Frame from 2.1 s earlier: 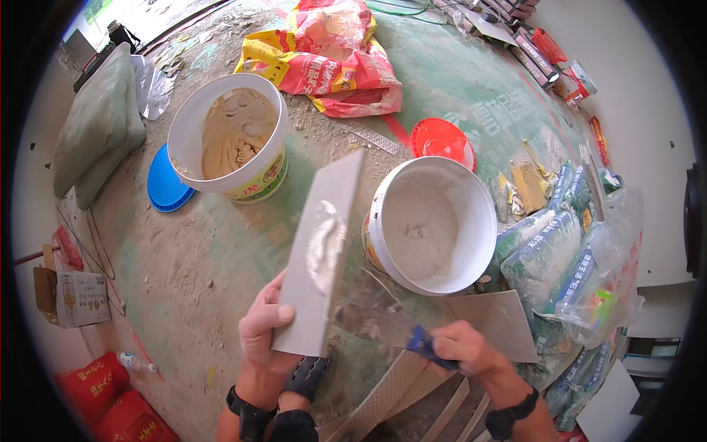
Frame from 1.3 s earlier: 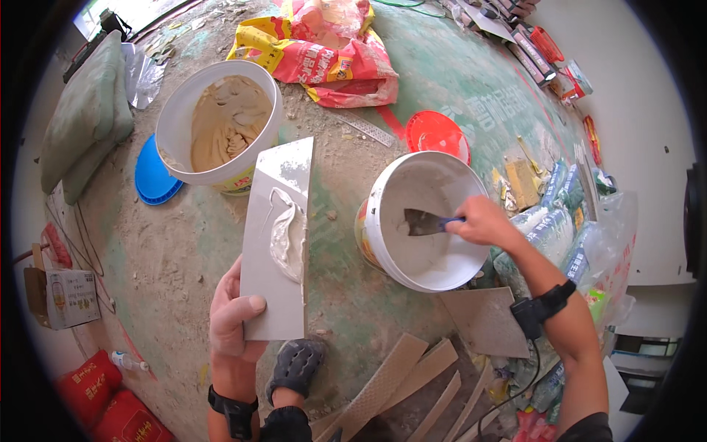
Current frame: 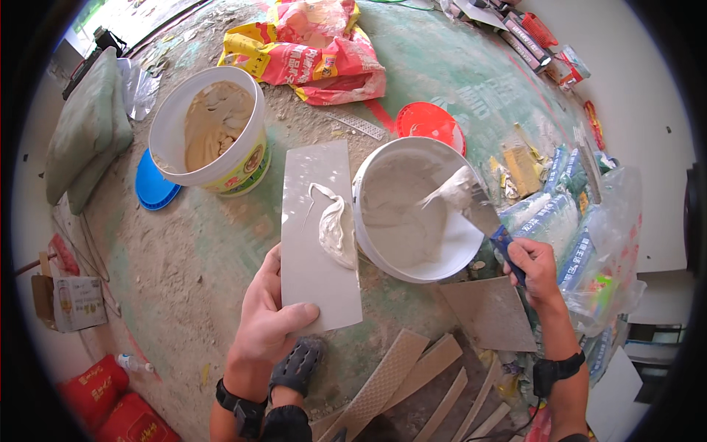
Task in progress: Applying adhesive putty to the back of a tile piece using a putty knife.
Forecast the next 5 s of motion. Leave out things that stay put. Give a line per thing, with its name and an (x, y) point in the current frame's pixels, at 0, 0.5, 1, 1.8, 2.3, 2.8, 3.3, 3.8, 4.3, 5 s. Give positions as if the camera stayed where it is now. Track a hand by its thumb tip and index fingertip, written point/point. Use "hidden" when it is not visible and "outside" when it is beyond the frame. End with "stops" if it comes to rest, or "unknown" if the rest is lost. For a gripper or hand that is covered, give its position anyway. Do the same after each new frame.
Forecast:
grey rectangular tile piece: (320, 236) (344, 240) (353, 235) (373, 258) (285, 224) (228, 234) (174, 230) (140, 250) (132, 255) (132, 253)
putty knife with blue handle: (493, 228) (490, 231) (502, 229) (438, 281) (425, 301) (315, 246) (303, 326) (212, 98) (222, 119) (198, 127)
left hand: (316, 309)/(306, 238) (345, 311)/(329, 238) (355, 302)/(338, 234) (350, 330)/(363, 250) (253, 293)/(289, 229) (201, 297)/(239, 232) (168, 299)/(185, 240) (140, 302)/(146, 265) (131, 299)/(137, 271) (132, 298)/(138, 266)
right hand: (512, 244)/(503, 254) (513, 250)/(506, 259) (518, 253)/(507, 261) (472, 307)/(461, 285) (464, 329)/(446, 301) (346, 252)/(343, 283) (323, 334)/(331, 358) (230, 91)/(245, 79) (228, 117)/(243, 112) (207, 120)/(220, 126)

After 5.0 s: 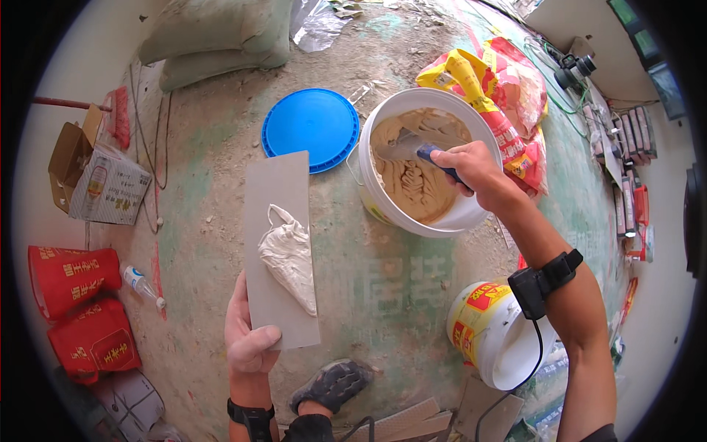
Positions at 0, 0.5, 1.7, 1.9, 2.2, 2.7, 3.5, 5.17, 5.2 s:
grey rectangular tile piece: (281, 252) (311, 245) outside hidden hidden hidden hidden (167, 425) (168, 423)
putty knife with blue handle: (420, 150) (481, 145) outside hidden hidden hidden hidden outside outside
left hand: (276, 328)/(267, 258) (306, 327)/(292, 248) outside unknown
right hand: (434, 154)/(446, 173) (498, 165)/(498, 185) outside unknown

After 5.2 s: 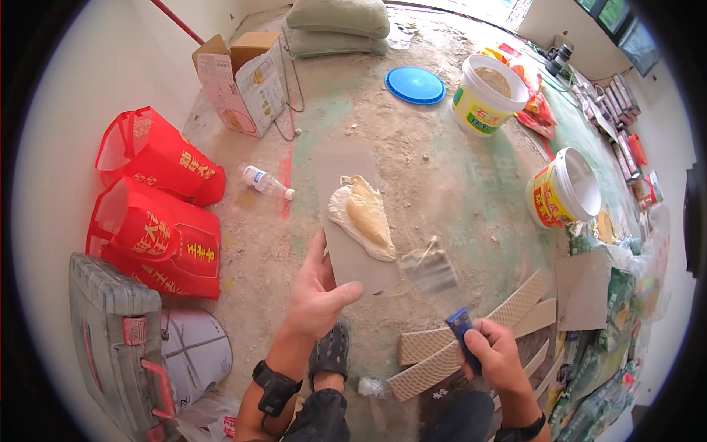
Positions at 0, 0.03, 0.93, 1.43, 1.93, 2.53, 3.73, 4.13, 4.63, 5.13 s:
grey rectangular tile piece: (356, 219) (355, 219) (389, 252) (387, 254) (365, 259) (378, 259) (382, 267) stops
putty knife with blue handle: (451, 307) (447, 311) (448, 296) (432, 270) (462, 231) (453, 275) (453, 276) (460, 253) (448, 291) (449, 273)
left hand: (362, 286)/(346, 222) (363, 286)/(344, 222) (380, 319)/(375, 253) (370, 306)/(370, 252) (340, 308)/(354, 256) (361, 305)/(365, 254) (366, 310)/(373, 269) (356, 310)/(363, 270) (370, 301)/(369, 269) (369, 307)/(371, 275)
right hand: (468, 332)/(464, 341) (465, 339)/(459, 344) (476, 326)/(475, 301) (466, 303)/(462, 271) (489, 254)/(482, 238) (474, 312)/(481, 279) (472, 305)/(474, 278) (484, 279)/(484, 253) (463, 318)/(461, 299) (468, 299)/(470, 274)

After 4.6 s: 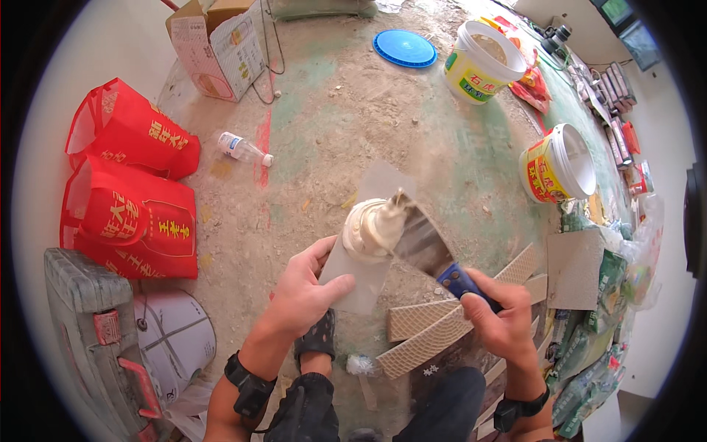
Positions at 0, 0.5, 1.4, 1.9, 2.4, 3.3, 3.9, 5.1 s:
grey rectangular tile piece: (367, 238) (369, 241) (366, 242) (369, 246) (368, 248) (343, 256) (348, 253) (321, 216)
putty knife with blue handle: (443, 267) (445, 247) (424, 277) (439, 250) (422, 271) (429, 232) (437, 242) (373, 254)
left hand: (356, 279)/(354, 241) (356, 285)/(357, 248) (354, 284)/(354, 250) (358, 284)/(355, 251) (357, 281)/(353, 250) (312, 281)/(334, 263) (309, 291)/(331, 262) (274, 268)/(289, 231)
right hand: (461, 298)/(457, 276) (466, 278)/(470, 249) (447, 304)/(453, 278) (456, 278)/(461, 255) (445, 299)/(449, 274) (454, 261)/(450, 246) (472, 270)/(460, 251) (399, 280)/(387, 266)

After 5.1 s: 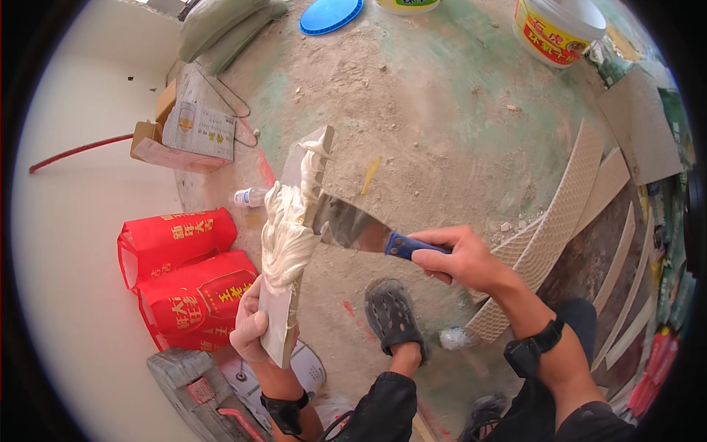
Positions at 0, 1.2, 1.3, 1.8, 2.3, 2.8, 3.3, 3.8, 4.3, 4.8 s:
grey rectangular tile piece: (293, 241) (333, 246) (331, 248) (346, 251) (341, 229) (344, 207) (367, 206) (359, 207) (364, 216) (360, 224)
putty knife with blue handle: (382, 240) (423, 267) (457, 228) (470, 216) (445, 195) (414, 272) (391, 241) (398, 257) (394, 210) (400, 253)
left hand: (261, 311)/(276, 267) (294, 304)/(315, 260) (290, 305)/(313, 264) (309, 314)/(328, 266) (348, 285)/(334, 248) (373, 258)/(353, 235) (392, 267)/(372, 243) (390, 267)/(371, 247) (384, 279)/(366, 259) (377, 282)/(362, 258)
right hand: (419, 256)/(409, 242) (470, 273)/(454, 249) (492, 248)/(477, 226) (506, 229)/(495, 209) (487, 226)/(482, 192) (445, 307)/(448, 296) (416, 285)/(414, 274) (424, 304)/(428, 267) (442, 234)/(421, 241) (439, 277)/(422, 288)

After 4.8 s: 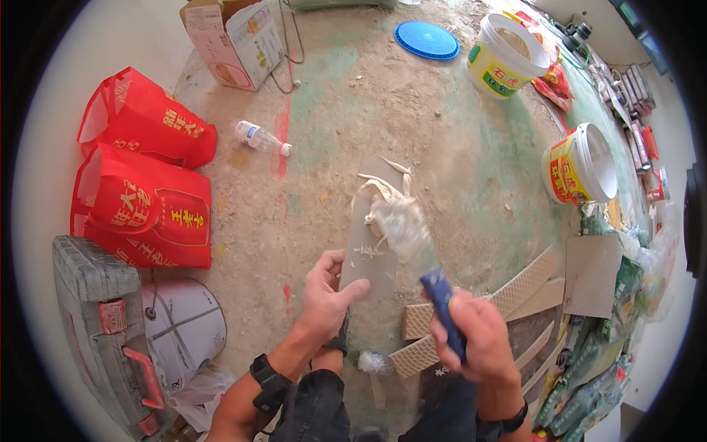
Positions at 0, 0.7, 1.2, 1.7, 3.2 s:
grey rectangular tile piece: (376, 227) (364, 221) (373, 239) (365, 227) (354, 210)
putty knife with blue handle: (428, 269) (409, 296) (423, 261) (401, 290) (397, 314)
left hand: (367, 283)/(356, 256) (350, 275)/(342, 247) (354, 287)/(348, 256) (341, 271)/(346, 244) (329, 267)/(333, 231)
right hand: (456, 298)/(428, 303) (430, 324)/(408, 328) (444, 303)/(447, 269) (421, 324)/(421, 298) (416, 340)/(395, 351)

